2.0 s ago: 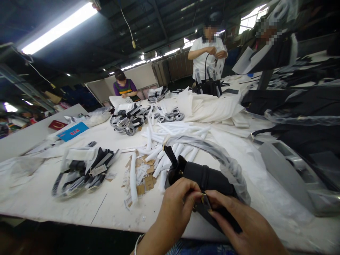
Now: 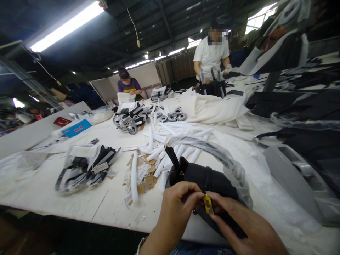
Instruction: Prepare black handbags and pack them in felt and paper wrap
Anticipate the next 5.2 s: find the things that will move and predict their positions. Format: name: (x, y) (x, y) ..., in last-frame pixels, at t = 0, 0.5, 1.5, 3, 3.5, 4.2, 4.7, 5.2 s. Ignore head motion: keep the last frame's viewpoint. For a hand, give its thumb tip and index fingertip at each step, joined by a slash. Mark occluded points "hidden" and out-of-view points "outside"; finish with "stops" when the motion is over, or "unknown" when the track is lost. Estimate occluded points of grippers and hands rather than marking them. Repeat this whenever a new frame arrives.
black handbag: (206, 186) (207, 187) (208, 187) (207, 188) (210, 191) (204, 202) (212, 193) (213, 177)
left hand: (200, 193)/(202, 198) (203, 198)/(205, 204) (213, 212)/(215, 205) (208, 209)/(214, 206) (188, 184)/(191, 185) unknown
right hand: (219, 213)/(209, 196) (220, 212)/(211, 195) (221, 210)/(211, 193) (219, 212)/(209, 193) (224, 216)/(214, 189) (225, 203)/(220, 187) (249, 203)/(265, 190) unknown

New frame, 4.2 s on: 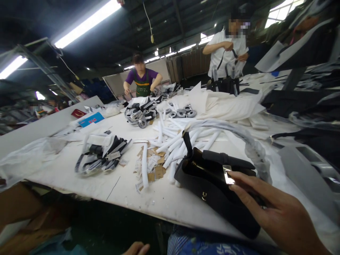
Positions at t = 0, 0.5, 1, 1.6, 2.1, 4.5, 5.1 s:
black handbag: (217, 188) (221, 185) (223, 170) (218, 170) (214, 174) (216, 179) (213, 175)
translucent white wrapping sheet: hidden hidden hidden hidden hidden (210, 135) (216, 169)
right hand: (238, 190)/(233, 176) (260, 197)/(280, 183) unknown

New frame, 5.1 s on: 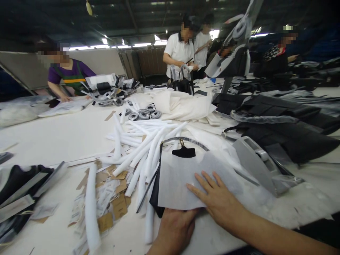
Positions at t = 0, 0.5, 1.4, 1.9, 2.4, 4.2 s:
black handbag: (189, 184) (183, 182) (188, 181) (188, 181) (188, 181) (184, 160)
translucent white wrapping sheet: (191, 177) (187, 183) (193, 182) (194, 182) (194, 181) (188, 167)
right hand: (201, 199)/(187, 185) (195, 212)/(186, 188) (206, 193)/(193, 186) (206, 195)/(194, 188) (204, 194)/(191, 181) unknown

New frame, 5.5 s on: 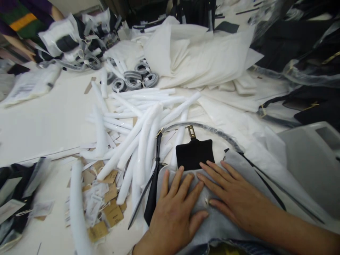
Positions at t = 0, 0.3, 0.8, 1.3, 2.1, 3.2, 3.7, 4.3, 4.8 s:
black handbag: (201, 191) (202, 192) (202, 193) (211, 232) (209, 225) (213, 239) (212, 238) (213, 245) (211, 228)
translucent white wrapping sheet: (207, 205) (209, 211) (209, 208) (222, 253) (218, 244) outside outside outside (219, 253)
left hand: (205, 213)/(203, 184) (208, 217)/(205, 185) (210, 226)/(203, 185) outside/(216, 227) outside/(218, 234) outside outside outside (163, 188)/(169, 171)
right hand: (210, 197)/(197, 176) (209, 194)/(196, 175) (209, 207)/(199, 174) (226, 251)/(212, 210) (223, 234)/(210, 199) (232, 241)/(207, 231) (218, 248)/(218, 249) (214, 242)/(203, 224) (214, 242)/(205, 227)

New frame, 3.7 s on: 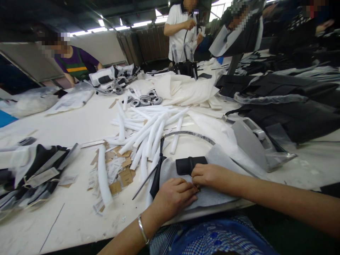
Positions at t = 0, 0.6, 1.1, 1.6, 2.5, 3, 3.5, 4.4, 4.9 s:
translucent white wrapping sheet: (202, 191) (199, 192) (196, 188) (197, 187) hidden hidden (207, 178) (204, 182) (202, 183)
white rectangular foam pad: hidden hidden hidden hidden hidden hidden (224, 133) (191, 182) (192, 182)
left hand: (197, 199)/(200, 190) (188, 186)/(190, 185) (163, 153)/(167, 146) (176, 163)/(175, 155) unknown
right hand: (196, 184)/(196, 187) (195, 185)/(187, 171) (194, 186)/(187, 171) (194, 185)/(187, 171) (207, 129)/(203, 130) (212, 101)/(213, 98) (249, 120)/(234, 118) (208, 191)/(194, 180) (208, 194)/(195, 183)

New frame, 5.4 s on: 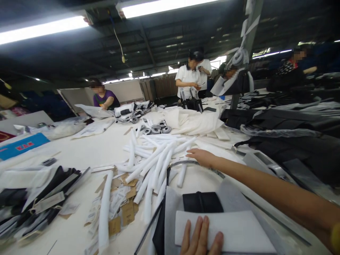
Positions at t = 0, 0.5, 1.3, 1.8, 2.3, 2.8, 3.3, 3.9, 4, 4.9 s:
black handbag: (205, 216) (205, 215) (211, 226) (210, 229) (207, 219) (207, 221) (208, 223) (205, 225) (206, 225) (197, 189)
translucent white wrapping sheet: (218, 216) (220, 213) (220, 215) (215, 227) (216, 224) (213, 224) (214, 226) (208, 228) (207, 226) (172, 191)
white rectangular foam pad: (220, 230) (219, 229) (218, 220) (213, 222) (213, 223) (212, 225) (212, 228) (203, 227) (201, 226) (188, 178)
white foam tube: (184, 169) (192, 144) outside hidden hidden hidden hidden hidden hidden (203, 195)
left hand: (214, 241)/(219, 233) (215, 238)/(217, 232) (209, 247)/(218, 224) (208, 250)/(216, 225) (218, 253)/(218, 226) (220, 252)/(218, 228) (217, 249)/(232, 231) (209, 248)/(225, 232) (210, 250)/(221, 231) (181, 211)/(187, 184)
right hand: (190, 162)/(186, 158) (194, 142)/(193, 142) outside outside (267, 254)/(240, 235) (268, 254)/(240, 233) outside/(265, 247) outside/(258, 228) outside/(260, 225) (237, 191)/(230, 191)

